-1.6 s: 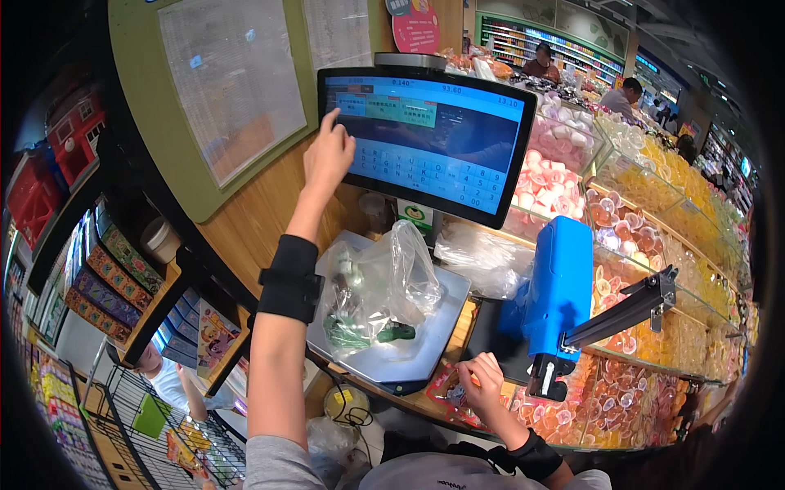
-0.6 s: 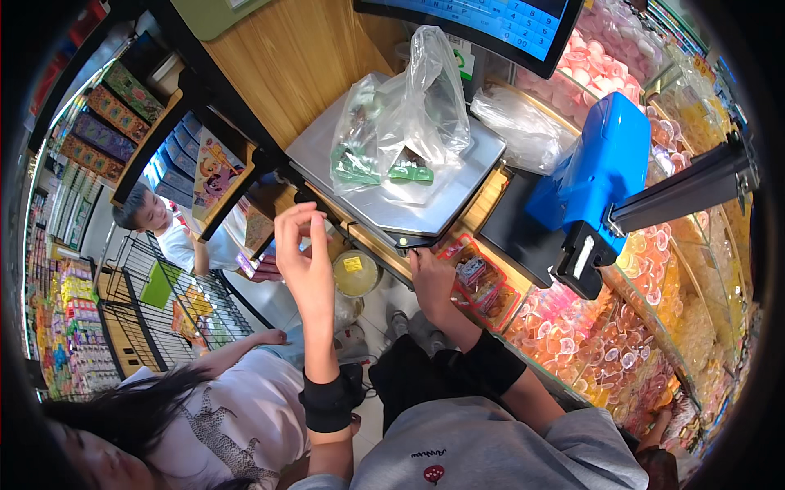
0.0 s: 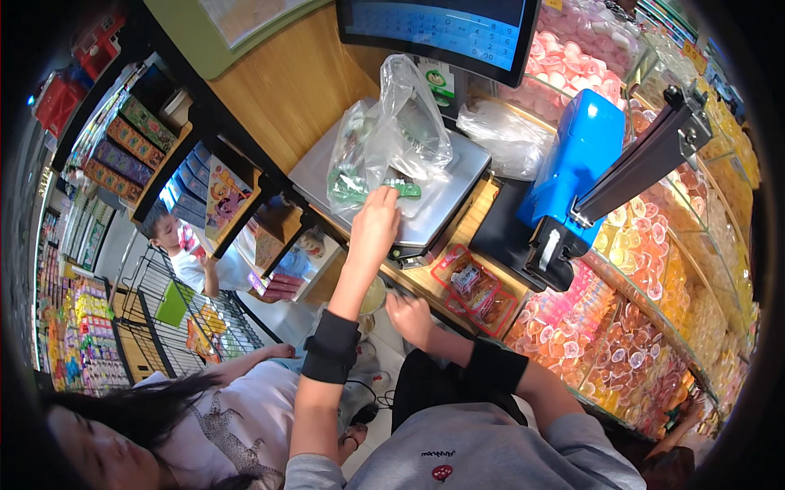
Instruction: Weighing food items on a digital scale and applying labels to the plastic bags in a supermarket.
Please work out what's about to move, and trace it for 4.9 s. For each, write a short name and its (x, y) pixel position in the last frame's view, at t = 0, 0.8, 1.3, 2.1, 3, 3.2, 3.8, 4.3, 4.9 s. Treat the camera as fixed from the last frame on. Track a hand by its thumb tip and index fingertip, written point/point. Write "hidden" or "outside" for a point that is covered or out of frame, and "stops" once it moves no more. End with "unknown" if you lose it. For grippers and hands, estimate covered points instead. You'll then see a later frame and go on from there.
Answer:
clear plastic bag of small green snacks: (383, 149) (354, 151) (356, 151) (342, 121) (384, 169) (378, 169) (374, 180) (371, 173) (370, 305)
white printed price label: (395, 294) (448, 109) (464, 105) (447, 55) (455, 127) (421, 204) (408, 185) hidden hidden
left hand: (398, 213)/(394, 197) (368, 226)/(367, 212) (323, 157)/(339, 144) (291, 115)/(286, 114) (362, 146)/(363, 141) (344, 143)/(351, 139) (354, 153)/(363, 153) (344, 152)/(349, 146) (363, 304)/(354, 275)
right hand: (392, 305)/(394, 303) (418, 157)/(453, 119) (421, 157)/(466, 122) (403, 116)/(455, 75) (444, 174)/(474, 141) (440, 218)/(440, 203) (401, 198)/(422, 177) (409, 206)/(438, 191) (380, 289)/(387, 285)

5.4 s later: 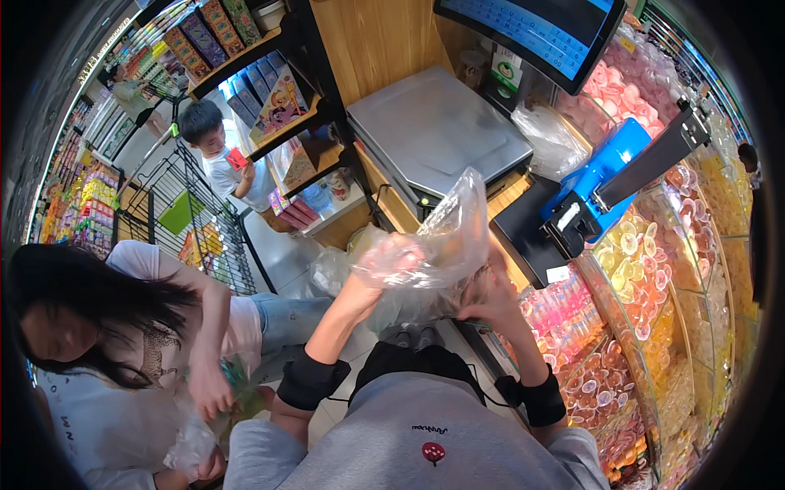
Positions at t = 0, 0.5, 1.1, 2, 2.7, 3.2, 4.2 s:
clear plastic bag of small green snacks: (423, 263) (459, 291) (445, 303) (485, 339) (550, 267) (489, 236) (400, 274)
left hand: (414, 258)/(415, 253) (439, 332)/(436, 268) (440, 343)/(472, 327) (480, 339)/(499, 327) (549, 219)/(556, 212) (525, 214)/(537, 205) (389, 335)/(369, 309)
right hand: (461, 293)/(495, 233) (451, 291)/(459, 279) (451, 315)/(445, 312) (485, 341)/(481, 335) (546, 241)/(549, 248) (504, 218)/(507, 216) (408, 297)/(420, 295)

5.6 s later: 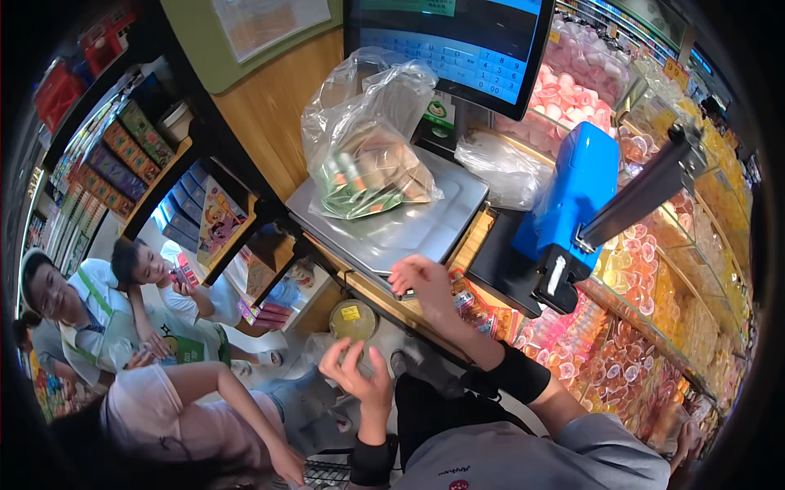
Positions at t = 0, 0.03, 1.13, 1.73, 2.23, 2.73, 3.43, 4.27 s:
clear plastic bag of beige and green biscuit packets: (368, 149) (368, 149) (368, 149) (365, 130) (371, 126) (369, 141) (373, 143) (381, 139)
left hand: (369, 349)/(358, 344) (366, 335)/(356, 329) (393, 189)/(383, 169) (385, 171)/(372, 162) (377, 168)/(372, 163) (338, 179)/(334, 176) (376, 220)/(368, 208) (376, 194)/(360, 165)
right hand: (395, 269)/(388, 275) (403, 263)/(395, 269) (424, 204)/(441, 194) (409, 172)/(423, 162) (411, 183)/(423, 174) (412, 184)/(422, 177) (388, 188)/(403, 180) (407, 190)/(421, 186)

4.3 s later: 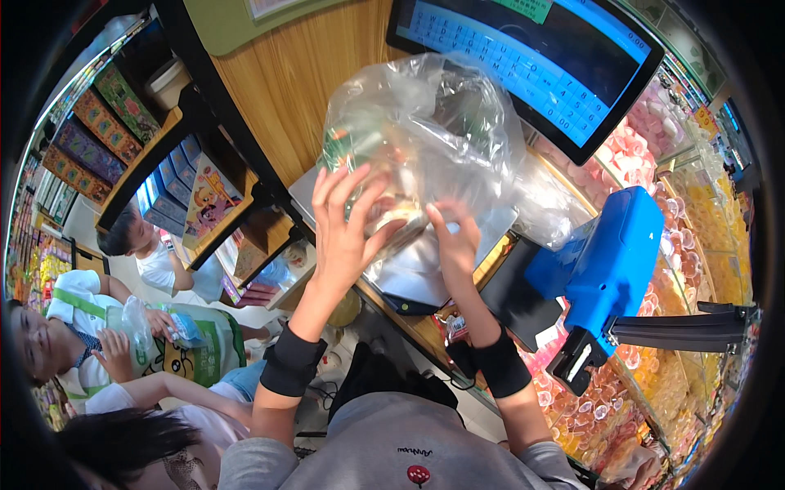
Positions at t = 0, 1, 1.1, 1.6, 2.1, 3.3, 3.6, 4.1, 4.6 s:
clear plastic bag of beige and green biscuit packets: (415, 153) (393, 177) (393, 175) (394, 182) (394, 182) (394, 182) (403, 168) (479, 316) (477, 488)
beige and red VINA biscuit packet: (402, 214) (449, 155) (463, 154) (440, 155) (412, 135) (443, 140) (477, 162) (503, 277) (502, 439)
left hand: (399, 223)/(388, 189) (353, 176)/(372, 99) (357, 167)/(379, 88) (401, 124)/(397, 114) (363, 115)/(378, 117) (385, 142)/(396, 142) (406, 165)/(360, 120) (504, 117)/(540, 154) (385, 478)/(432, 462)
right hand: (428, 211)/(445, 208) (475, 158)/(480, 144) (489, 163)/(490, 148) (456, 141)/(466, 120) (433, 160)/(448, 128) (499, 128)/(482, 119) (511, 170)/(522, 158) (499, 286)/(519, 258) (557, 425)/(552, 393)

